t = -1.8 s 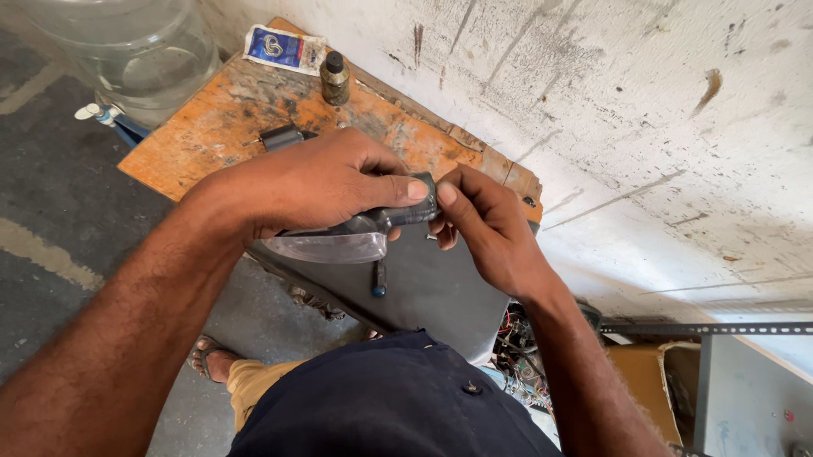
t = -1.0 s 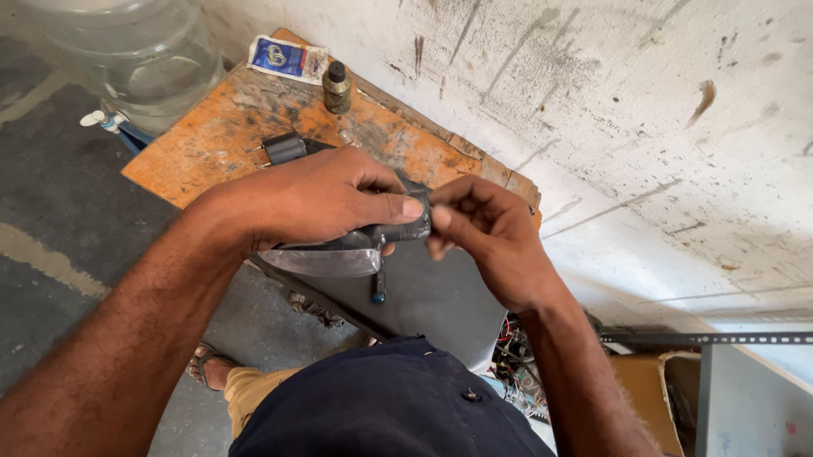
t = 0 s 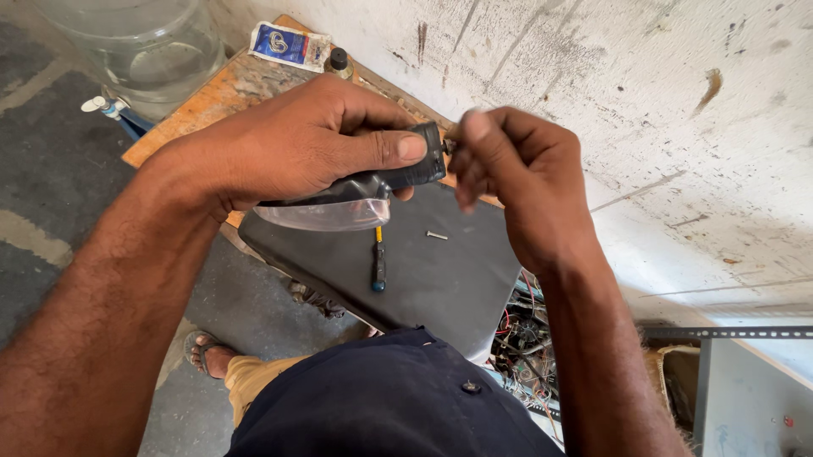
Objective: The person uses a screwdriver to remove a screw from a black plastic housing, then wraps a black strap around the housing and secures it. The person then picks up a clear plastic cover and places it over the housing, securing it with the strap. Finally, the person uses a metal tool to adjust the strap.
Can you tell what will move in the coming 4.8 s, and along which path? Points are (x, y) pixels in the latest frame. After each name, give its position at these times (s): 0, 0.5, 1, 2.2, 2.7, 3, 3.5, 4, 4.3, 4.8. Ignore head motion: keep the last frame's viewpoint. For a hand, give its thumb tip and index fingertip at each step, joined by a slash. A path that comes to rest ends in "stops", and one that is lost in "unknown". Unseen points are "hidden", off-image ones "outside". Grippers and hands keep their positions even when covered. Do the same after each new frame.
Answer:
black turn signal lamp with clear lens: (356, 192) (351, 201) (335, 240) (352, 280) (376, 271) (392, 263) (436, 285) (369, 393) outside outside
small metal nut: (448, 146) (437, 162) (411, 214) hidden hidden hidden hidden hidden hidden hidden
left hand: (422, 153)/(426, 164) (415, 169)/(413, 170) (395, 217)/(380, 213) (407, 273)/(372, 270) (424, 281)/(401, 269) (420, 298)/(400, 269) (461, 327)/(461, 289) (381, 456)/(397, 407) outside outside
right hand: (462, 140)/(455, 135) (446, 173)/(436, 160) (425, 223)/(408, 208) (417, 252)/(420, 259) (439, 256)/(444, 266) (437, 269)/(438, 280) (483, 306)/(477, 335) (420, 419)/(408, 433) outside outside

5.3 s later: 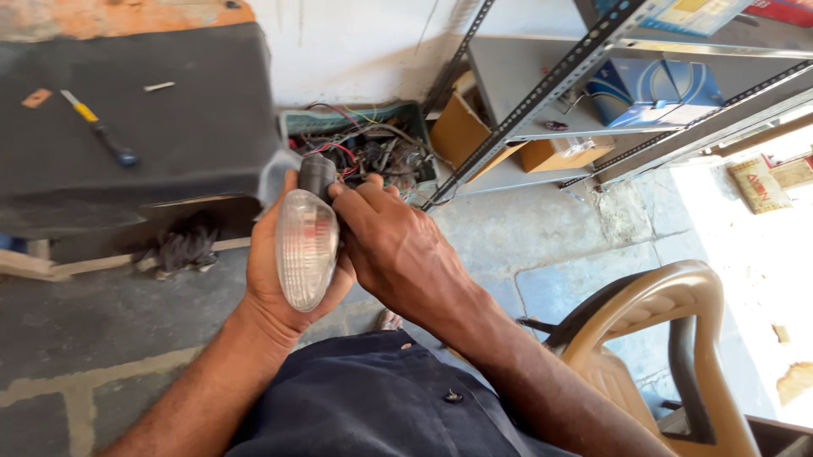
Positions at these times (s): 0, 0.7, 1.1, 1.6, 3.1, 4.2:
black turn signal lamp with clear lens: (309, 235) (563, 224) (601, 219) (577, 212) (209, 115) outside
flat dark metal blade with hole: hidden hidden hidden hidden (291, 55) outside
left hand: (287, 175)/(325, 185) (581, 168)/(585, 203) (629, 171)/(618, 209) (607, 165)/(595, 201) (252, 73)/(231, 97) outside
right hand: (343, 230)/(334, 194) (619, 151)/(619, 142) (750, 81)/(748, 81) (756, 82)/(756, 78) (320, 97)/(303, 70) outside

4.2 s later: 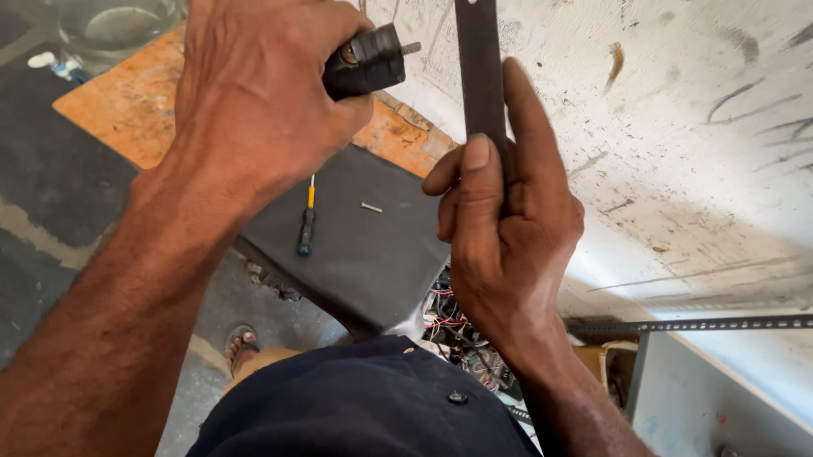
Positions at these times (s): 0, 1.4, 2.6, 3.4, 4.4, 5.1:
black turn signal lamp with clear lens: (353, 69) (318, 144) (348, 209) (353, 221) (372, 205) (370, 201)
flat dark metal blade with hole: (481, 83) (334, 98) (384, 220) (383, 217) (383, 221) (416, 229)
left hand: (364, 89)/(352, 63) (320, 174)/(293, 147) (352, 224)/(339, 204) (348, 230)/(349, 208) (367, 219)/(367, 205) (368, 213)/(371, 195)
right hand: (480, 150)/(514, 74) (340, 148)/(351, 93) (383, 238)/(398, 216) (384, 235)/(394, 218) (381, 231)/(391, 215) (405, 237)/(416, 229)

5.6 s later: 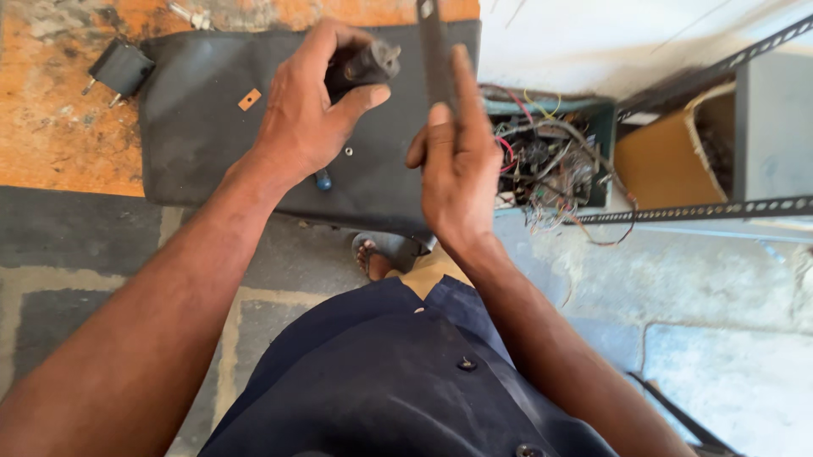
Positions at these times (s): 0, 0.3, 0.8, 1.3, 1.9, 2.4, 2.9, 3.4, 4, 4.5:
black turn signal lamp with clear lens: (356, 69) outside (482, 128) (478, 144) (514, 51) (575, 7) outside outside outside outside
flat dark metal blade with hole: (437, 61) outside (521, 68) (581, 118) outside outside outside outside outside outside
left hand: (386, 94)/(362, 50) outside (538, 120)/(462, 81) (539, 125)/(485, 128) (605, 27)/(550, 35) outside outside outside outside outside
right hand: (440, 110)/(461, 56) (552, 17)/outside (594, 118)/(546, 44) (629, 146)/(569, 45) outside outside outside unknown

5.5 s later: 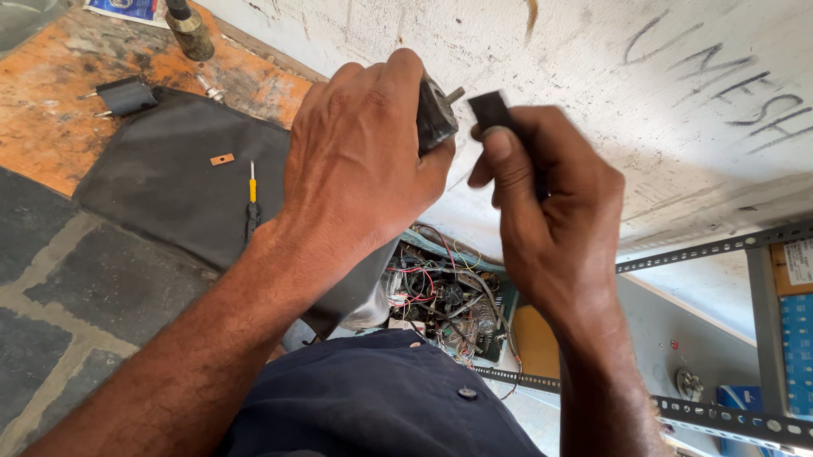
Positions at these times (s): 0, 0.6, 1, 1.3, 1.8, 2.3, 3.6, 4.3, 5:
black turn signal lamp with clear lens: (433, 117) (454, 129) (458, 124) (466, 121) (464, 122) (490, 95) (487, 97) (504, 96) (493, 120)
flat dark metal blade with hole: (499, 123) (502, 129) (495, 131) (497, 128) (522, 119) (549, 110) (630, 87) (545, 107) (524, 120)
left hand: (439, 142)/(406, 106) (517, 170)/(443, 143) (524, 166)/(448, 116) (521, 159)/(451, 115) (518, 152)/(458, 128) (584, 150)/(525, 18) (574, 146)/(486, 70) (563, 170)/(498, 84) (568, 153)/(496, 113)
right hand: (488, 132)/(483, 132) (514, 148)/(501, 142) (522, 147)/(514, 139) (523, 151)/(513, 146) (516, 148)/(511, 143) (555, 140)/(546, 145) (592, 80)/(588, 66) (562, 127)/(550, 130) (549, 139)/(540, 149)

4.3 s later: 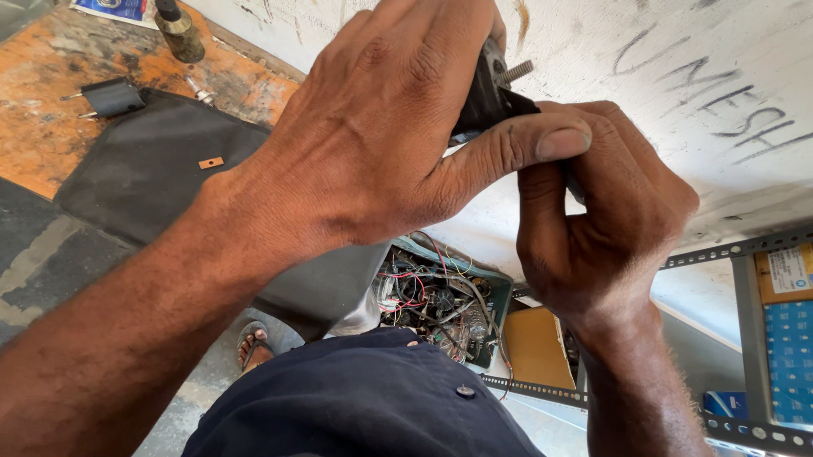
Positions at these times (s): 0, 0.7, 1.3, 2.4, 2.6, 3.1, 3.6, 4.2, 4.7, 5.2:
black turn signal lamp with clear lens: (481, 95) (472, 119) (467, 103) (477, 116) (478, 99) (477, 105) (482, 110) (463, 116) (477, 103) (475, 103)
flat dark metal blade with hole: (523, 107) (505, 119) (529, 113) (515, 112) (541, 112) (515, 112) (530, 117) (493, 110) (526, 123) (506, 108)
left hand: (540, 169)/(477, 83) (545, 152)/(476, 112) (545, 175)/(471, 93) (550, 150)/(480, 94) (554, 169)/(503, 35) (548, 154)/(484, 92) (562, 165)/(484, 96) (535, 151)/(470, 108) (560, 172)/(482, 81) (553, 145)/(475, 96)
right hand: (540, 126)/(529, 129) (529, 138)/(521, 148) (538, 131)/(523, 115) (538, 130)/(518, 123) (546, 128)/(533, 119) (542, 128)/(520, 134) (546, 137)/(525, 125) (523, 134)/(518, 153) (540, 144)/(528, 140) (542, 120)/(521, 124)

